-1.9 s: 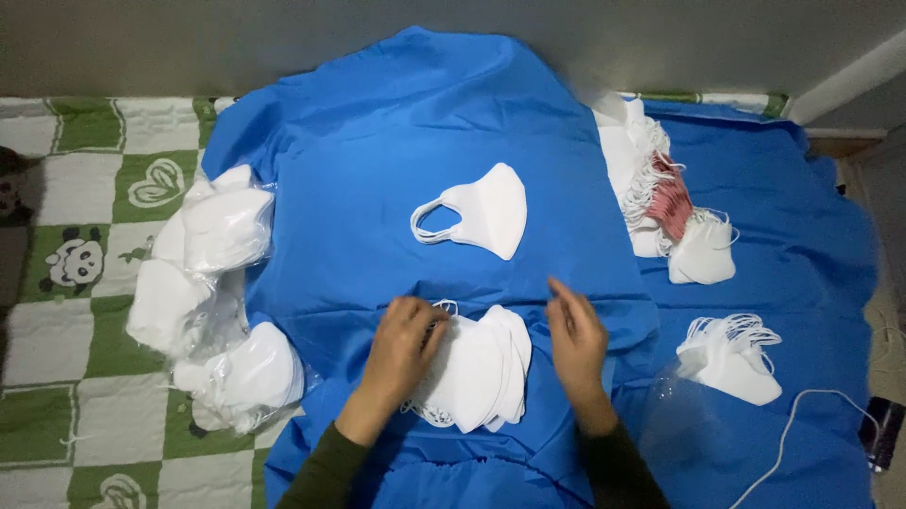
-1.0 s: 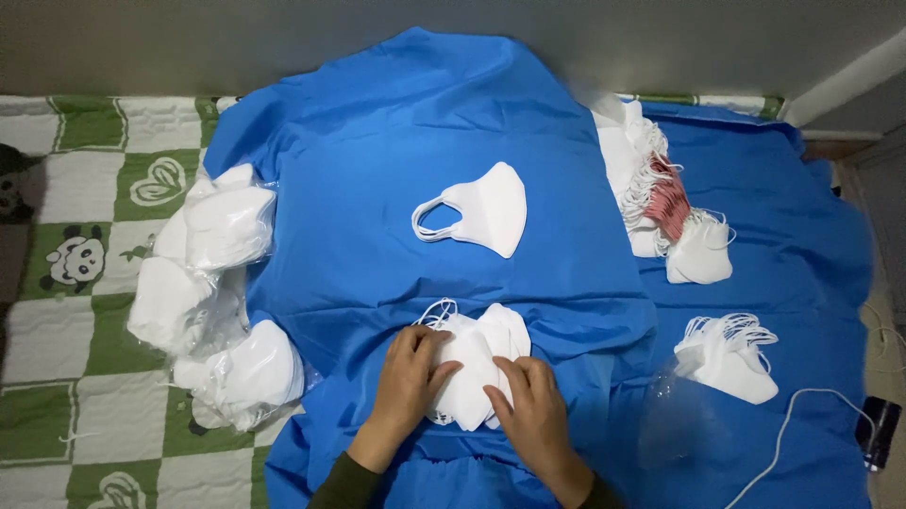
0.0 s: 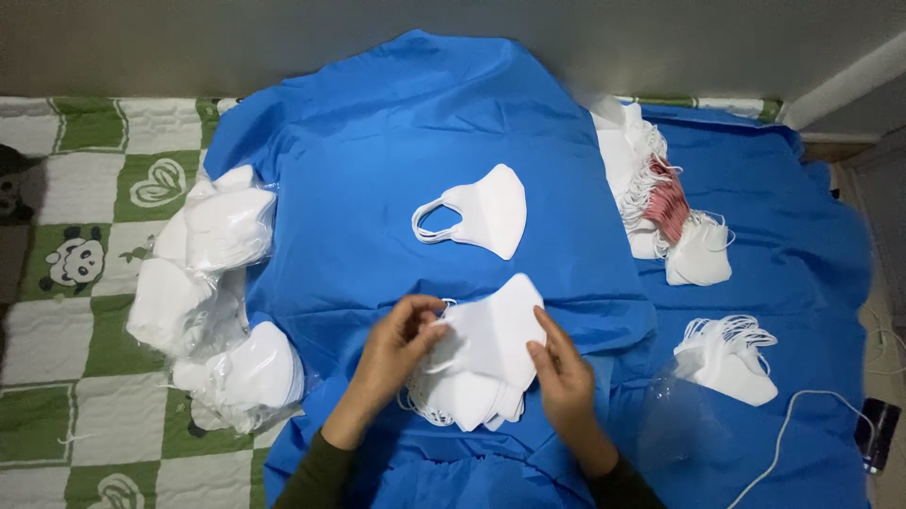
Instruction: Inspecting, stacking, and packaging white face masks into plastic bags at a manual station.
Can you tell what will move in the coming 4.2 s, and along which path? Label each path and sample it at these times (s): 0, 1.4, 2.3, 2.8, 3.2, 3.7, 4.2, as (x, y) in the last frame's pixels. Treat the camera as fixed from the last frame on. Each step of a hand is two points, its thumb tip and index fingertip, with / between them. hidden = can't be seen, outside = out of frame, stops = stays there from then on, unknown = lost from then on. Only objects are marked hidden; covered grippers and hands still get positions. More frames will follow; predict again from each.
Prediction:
white face mask: (495, 334) (487, 210) stops
left hand: (444, 331)/(443, 305) (426, 214)/(429, 197) (456, 369)/(452, 341) (447, 358)/(443, 351) stops
right hand: (529, 349)/(538, 312) (515, 226)/(508, 200) (518, 340)/(509, 318) (502, 374)/(499, 345) (496, 378)/(496, 344) (489, 381)/(495, 339) (488, 385)/(494, 348)

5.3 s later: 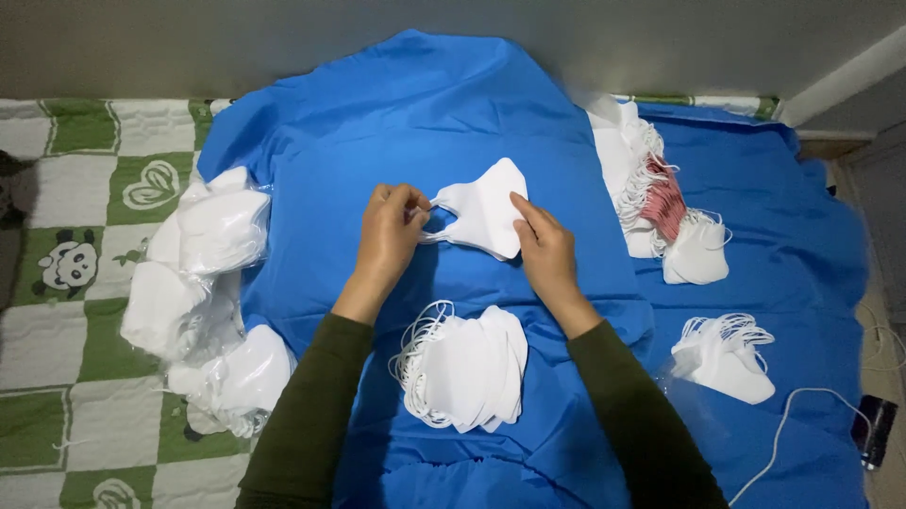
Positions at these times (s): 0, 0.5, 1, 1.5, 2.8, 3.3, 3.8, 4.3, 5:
white face mask: (467, 373) (467, 373) (467, 373) (467, 373) (492, 248) (483, 209) stops
left hand: (425, 218)/(428, 210) (423, 220)/(416, 204) (430, 221)/(410, 196) (451, 358)/(442, 335) (417, 233)/(427, 233) (426, 216)/(418, 199) (423, 218)/(413, 203) (463, 354)/(458, 332) (457, 337)/(451, 338)
right hand: (521, 221)/(514, 191) (511, 222)/(506, 195) (511, 227)/(508, 199) (523, 300)/(517, 278) (528, 245)/(522, 221) (517, 212)/(510, 189) (512, 215)/(505, 191) (532, 284)/(530, 256) (498, 366)/(507, 315)

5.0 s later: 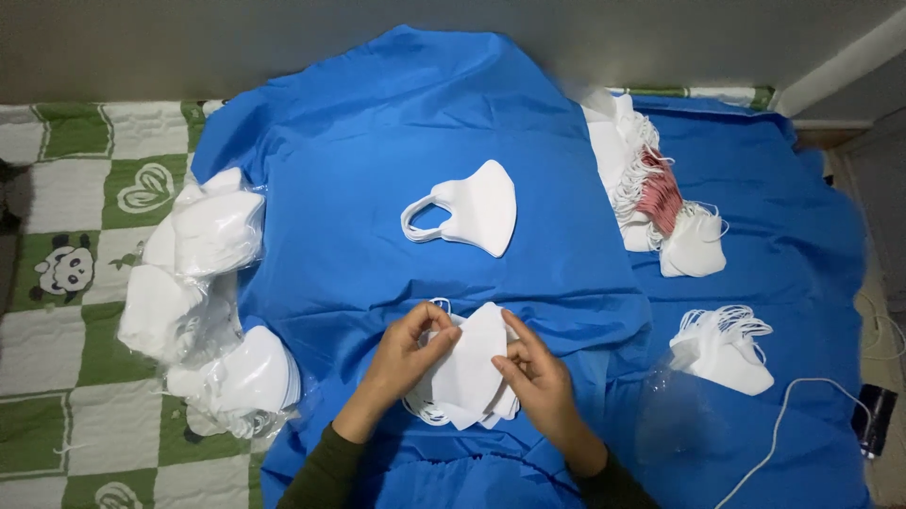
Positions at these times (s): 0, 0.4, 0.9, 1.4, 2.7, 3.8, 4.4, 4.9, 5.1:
white face mask: (471, 359) (495, 318) (484, 211) stops
white face mask: hidden hidden (471, 371) (471, 371) (471, 371) (473, 365) (448, 362) (457, 363) (457, 363)
left hand: (456, 335)/(450, 337) (434, 309)/(432, 300) (425, 206)/(419, 200) (428, 207)/(418, 195) (469, 371)/(472, 340) (458, 335)/(455, 334) (436, 337)/(436, 335) (445, 337)/(443, 316) (442, 341)/(441, 320)
right hand: (497, 365)/(506, 313) (538, 315)/(540, 283) (520, 208)/(514, 185) (515, 202)/(503, 183) (548, 289)/(544, 262) (522, 352)/(507, 327) (605, 320)/(606, 294) (749, 394)/(764, 395) (756, 368)/(751, 374)

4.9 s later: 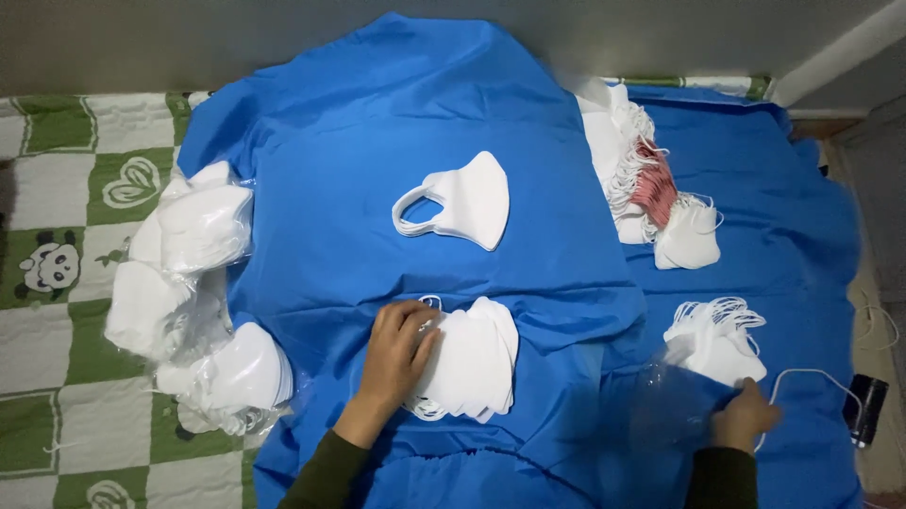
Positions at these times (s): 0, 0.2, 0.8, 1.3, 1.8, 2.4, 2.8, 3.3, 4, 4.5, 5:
bunch of white face masks: (715, 346) (715, 346) (716, 331) (754, 317) (559, 363) (464, 343) stops
white face mask: hidden hidden hidden hidden hidden (484, 342) (480, 343) (485, 332) (478, 202) (471, 201) (469, 203)
left hand: (439, 333)/(437, 312) (435, 337)/(435, 316) (432, 337)/(437, 320) (433, 337)/(439, 320) (446, 349)/(439, 293) (445, 349)/(419, 306) (452, 340)/(442, 295) (456, 320)/(452, 310) (414, 208)/(410, 192) stops
right hand: (741, 386)/(755, 387) (748, 360)/(743, 366) (655, 326)/(721, 313) (748, 324)/(762, 327) (570, 338)/(565, 325) (526, 292)/(531, 275) (515, 349)/(525, 343) (521, 337)/(520, 332) (513, 203)/(516, 172) (503, 202)/(496, 179) (502, 204)/(492, 182)

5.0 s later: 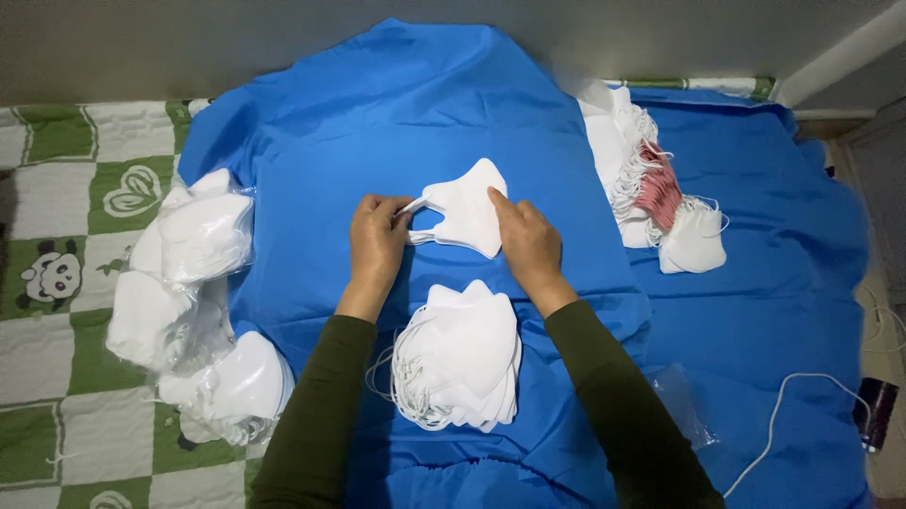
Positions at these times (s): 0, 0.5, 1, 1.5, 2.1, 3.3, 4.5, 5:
white face mask: (477, 342) (477, 342) (479, 346) (494, 305) (474, 203) (467, 206) (470, 195) (470, 195)
white face mask: hidden hidden hidden hidden (468, 340) (468, 340) (478, 345) (490, 239)
left hand: (407, 216)/(410, 202) (427, 268)/(421, 252) (477, 339)/(473, 302) (437, 299)/(437, 279) (411, 205)/(410, 192) (414, 215)/(411, 200) (449, 349)/(448, 342) (422, 234)/(422, 219)
right hand: (500, 208)/(490, 186) (537, 293)/(532, 276) (513, 354)/(517, 346) (528, 321)/(540, 284) (511, 211)/(509, 182) (505, 211)/(498, 186) (518, 355)/(523, 320) (535, 244)/(529, 216)

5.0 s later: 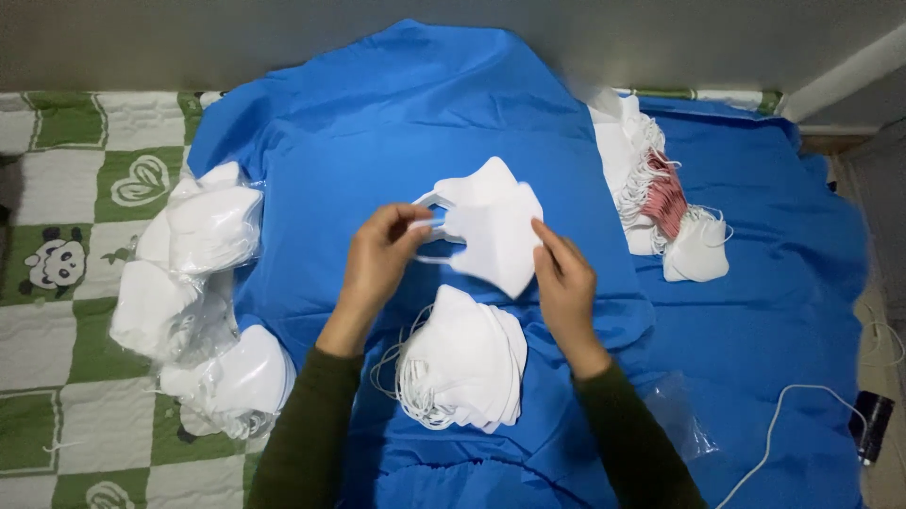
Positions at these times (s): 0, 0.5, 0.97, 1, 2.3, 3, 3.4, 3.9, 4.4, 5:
white face mask: (497, 240) (482, 202) (477, 203) (477, 203) (482, 203) (482, 203) (482, 203) hidden hidden hidden
white face mask: (459, 346) (459, 346) (459, 346) (459, 346) (459, 346) (466, 341) (495, 285) (485, 205) (479, 203) (477, 205)
left hand: (428, 233)/(428, 217) (418, 205)/(413, 187) (416, 205)/(414, 189) (417, 205)/(414, 189) (427, 298)/(429, 290) (456, 337)/(450, 330) (420, 279)/(422, 262) (416, 202)/(417, 192) (419, 207)/(418, 189) (422, 210)/(419, 196)
right hand: (541, 247)/(536, 218) (524, 208)/(514, 177) (521, 209)/(510, 181) (522, 208)/(510, 181) (475, 325)/(481, 300) (495, 342)/(497, 309) (534, 281)/(535, 252) (521, 208)/(514, 185) (515, 204)/(507, 184) (512, 205)/(505, 185)

